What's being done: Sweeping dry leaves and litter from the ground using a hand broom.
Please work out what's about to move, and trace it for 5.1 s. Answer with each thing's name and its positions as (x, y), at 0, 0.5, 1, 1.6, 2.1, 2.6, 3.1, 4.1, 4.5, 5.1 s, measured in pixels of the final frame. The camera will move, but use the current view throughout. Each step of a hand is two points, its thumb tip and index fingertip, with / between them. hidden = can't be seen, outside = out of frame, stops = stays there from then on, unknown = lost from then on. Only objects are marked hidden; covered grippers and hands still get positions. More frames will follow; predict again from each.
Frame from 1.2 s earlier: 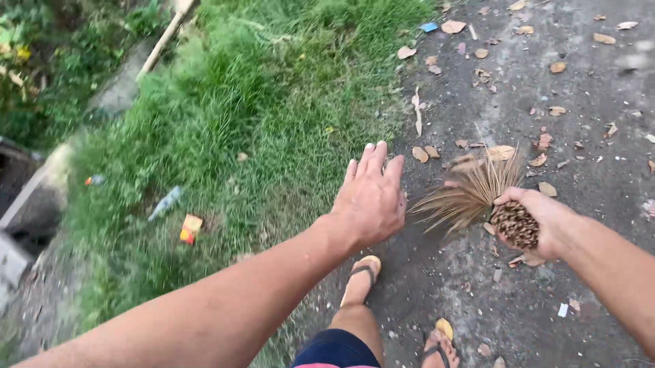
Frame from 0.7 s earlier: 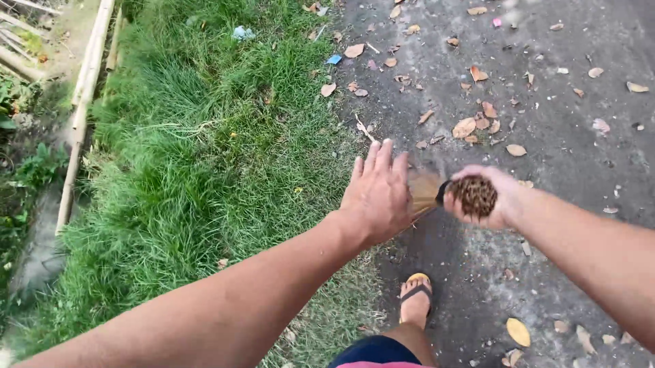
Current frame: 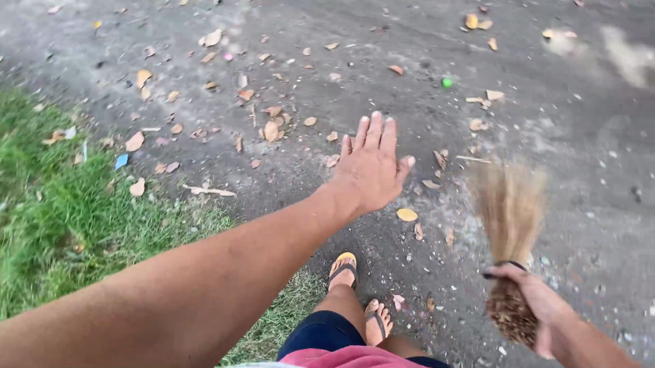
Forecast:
stick hand broom: (510, 250) (458, 266) (427, 197) (335, 128) (571, 272) (438, 101) (518, 135) (460, 51) (473, 78) (415, 61)
green bottle cap: (446, 82) (446, 82) (446, 82) (446, 82) (446, 82) (446, 82) (446, 82) (458, 51) (378, 42) (374, 64)
oval yellow leaf: (406, 215) (406, 215) (350, 134) hidden hidden hidden hidden hidden hidden hidden
large tan dry leaf: (271, 131) (271, 131) (271, 131) (280, 102) (315, 56) hidden hidden hidden hidden hidden
left hand: (407, 162)/(387, 122) (386, 128)/(374, 92) (396, 104)/(397, 72) (412, 89)/(417, 58) (466, 71)/(467, 40) (494, 46)/(492, 20) outside outside (462, 13)/outside (457, 16)/outside
right hand: (493, 272)/(494, 288) (443, 251)/(436, 255) (429, 221)/(425, 228) (345, 145)/(340, 156) (550, 251)/(545, 259) (457, 120)/(447, 135) (491, 126)/(489, 137) (444, 60)/(443, 72) (473, 89)/(473, 99) (411, 65)/(409, 73)

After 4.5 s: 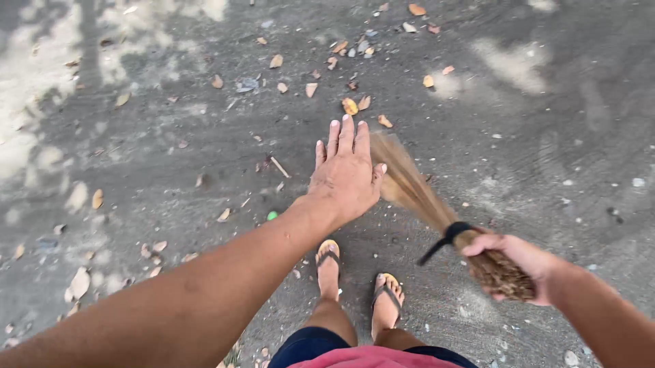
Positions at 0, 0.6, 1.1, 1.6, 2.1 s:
stick hand broom: (445, 222) (339, 216) (419, 202) (496, 249) (534, 202)
green bottle cap: (272, 216) (285, 236) stops
left hand: (379, 169)/(357, 124) (358, 150)/(346, 114) (416, 145)/(413, 102) (448, 143)/(447, 99) (385, 142)/(377, 107)
right hand: (467, 249)/(464, 246) (337, 226)/(341, 234) (418, 205)/(407, 219) (483, 262)/(479, 268) (513, 198)/(508, 204)

